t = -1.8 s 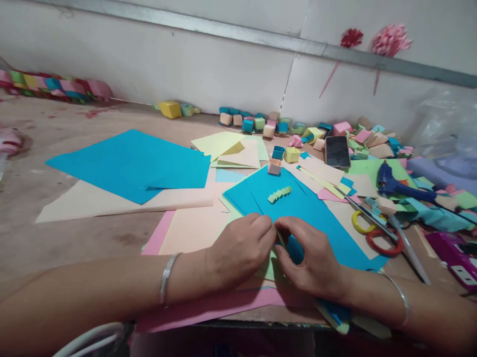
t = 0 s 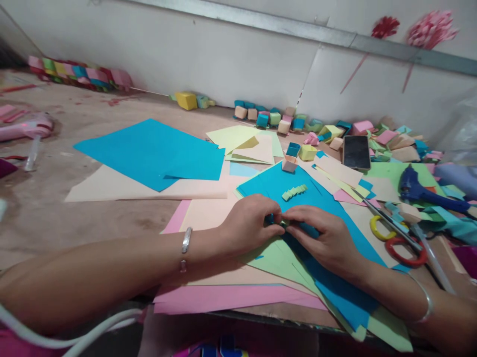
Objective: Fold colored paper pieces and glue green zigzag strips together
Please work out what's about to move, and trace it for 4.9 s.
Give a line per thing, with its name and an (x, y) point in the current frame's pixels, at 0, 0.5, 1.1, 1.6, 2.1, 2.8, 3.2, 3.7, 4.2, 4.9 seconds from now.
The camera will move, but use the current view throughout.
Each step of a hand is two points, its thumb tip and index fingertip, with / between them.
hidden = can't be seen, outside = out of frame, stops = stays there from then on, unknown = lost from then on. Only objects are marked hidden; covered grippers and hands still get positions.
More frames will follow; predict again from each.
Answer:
small light green folded paper strip: (283, 224) (284, 224) (293, 211) (290, 220) (288, 223) (288, 220) (288, 223) (288, 223) (286, 224) (283, 218)
left hand: (283, 233)/(277, 224) (280, 227)/(278, 224) (290, 224)/(277, 238) (303, 236)/(299, 241) (295, 231)/(298, 224) (294, 222)/(297, 225) (294, 225)/(296, 229) (290, 228)/(297, 233) (285, 231)/(295, 224) (283, 220)/(283, 224)
right hand: (291, 227)/(282, 222) (292, 223)/(283, 222) (304, 224)/(300, 220) (303, 243)/(290, 241) (302, 224)/(293, 218) (301, 226)/(296, 224) (296, 229)/(294, 229) (299, 225)/(298, 225) (299, 226)/(297, 226) (338, 217)/(332, 213)

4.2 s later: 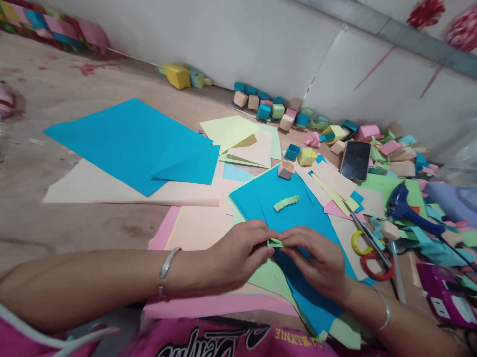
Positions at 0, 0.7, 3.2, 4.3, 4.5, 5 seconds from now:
small light green folded paper strip: (275, 243) (273, 236) (266, 220) (268, 230) stops
scissors with red and yellow handles: (368, 242) (368, 242) hidden (296, 256) stops
left hand: (273, 250)/(283, 242) (273, 239)/(272, 241) (271, 224)/(272, 221) (268, 247)/(279, 238) (265, 248)/(278, 239) (261, 245)/(275, 240)
right hand: (287, 248)/(284, 250) (324, 247)/(320, 241) unknown

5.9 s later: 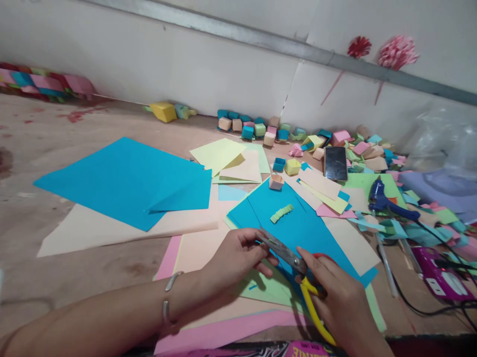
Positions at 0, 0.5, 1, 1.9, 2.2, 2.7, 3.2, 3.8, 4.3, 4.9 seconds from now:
small light green folded paper strip: (265, 245) (268, 241) (273, 242) (276, 248) (276, 247) (277, 247) (278, 251) (277, 253) (275, 250) (270, 244)
scissors with red and yellow handles: (300, 268) (370, 268) (385, 265) stops
left hand: (273, 253)/(275, 252) (275, 246)/(273, 235) (272, 252)/(271, 224) (275, 255)/(273, 255) (273, 256)/(272, 260) (276, 254)/(273, 263) (277, 260)/(268, 269) (279, 258)/(272, 268) (279, 257)/(272, 262) (273, 249)/(269, 254)
right hand: (316, 285)/(297, 250) (373, 281)/(374, 254) (344, 264)/(334, 246) (279, 248)/(279, 243) (278, 247)/(277, 243) (280, 243)/(280, 242) (283, 250)/(280, 250) (285, 250)/(282, 255) (285, 254)/(279, 256) (288, 263)/(268, 244)

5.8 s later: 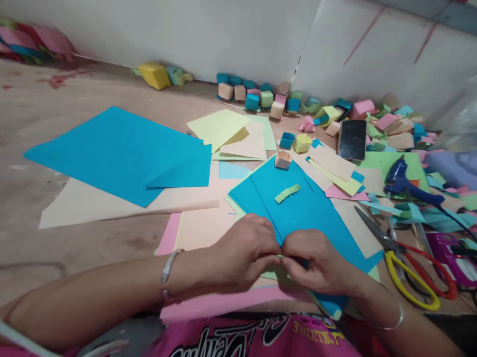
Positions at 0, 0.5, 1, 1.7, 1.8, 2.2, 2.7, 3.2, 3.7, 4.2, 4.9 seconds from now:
small light green folded paper strip: (280, 258) (277, 218) (275, 218) (276, 221) (276, 221) (277, 226) (285, 236) (284, 237) (281, 239) (277, 238) (281, 249)
left hand: (281, 261)/(274, 268) (278, 218)/(270, 215) (280, 219)/(269, 225) (282, 220)/(270, 235) (282, 219)/(270, 240) (285, 229)/(278, 245) (280, 240)/(280, 244) (281, 245)/(273, 253) (279, 241)/(274, 249) (276, 242)/(273, 252) (275, 252)/(276, 264)
right hand: (285, 258)/(300, 273) (289, 227)/(285, 238) (283, 227)/(276, 223) (281, 230)/(281, 233) (280, 230)/(281, 233) (292, 230)/(281, 222) (291, 234)/(291, 241) (290, 234)/(291, 242) (286, 245)/(281, 244) (285, 251)/(272, 243) (282, 259)/(282, 250)

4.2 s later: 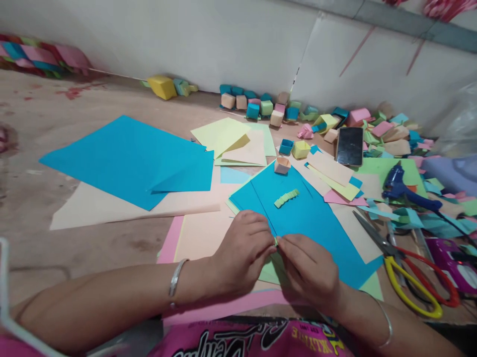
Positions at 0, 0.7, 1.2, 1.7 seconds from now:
small light green folded paper strip: (277, 241) (281, 252) (275, 262) (275, 243)
left hand: (275, 245)/(272, 255) (274, 255)/(275, 267) (282, 267)/(278, 279) (276, 244)/(271, 251)
right hand: (285, 255)/(271, 246) (281, 262)/(281, 254) (268, 266)/(289, 273) (278, 247)/(284, 249)

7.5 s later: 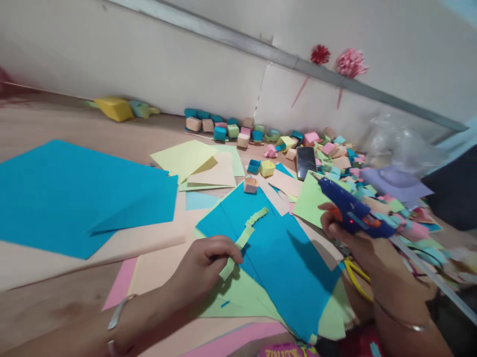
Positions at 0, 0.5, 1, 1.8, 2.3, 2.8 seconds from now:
dark blue hot glue gun: (343, 211) (300, 250) (295, 262) (290, 264) (289, 265) (287, 266)
left hand: (229, 259)/(242, 270) (213, 267)/(238, 264) (219, 260)/(240, 267) (224, 259)/(240, 268) (221, 260)/(241, 267) (233, 255)/(240, 269)

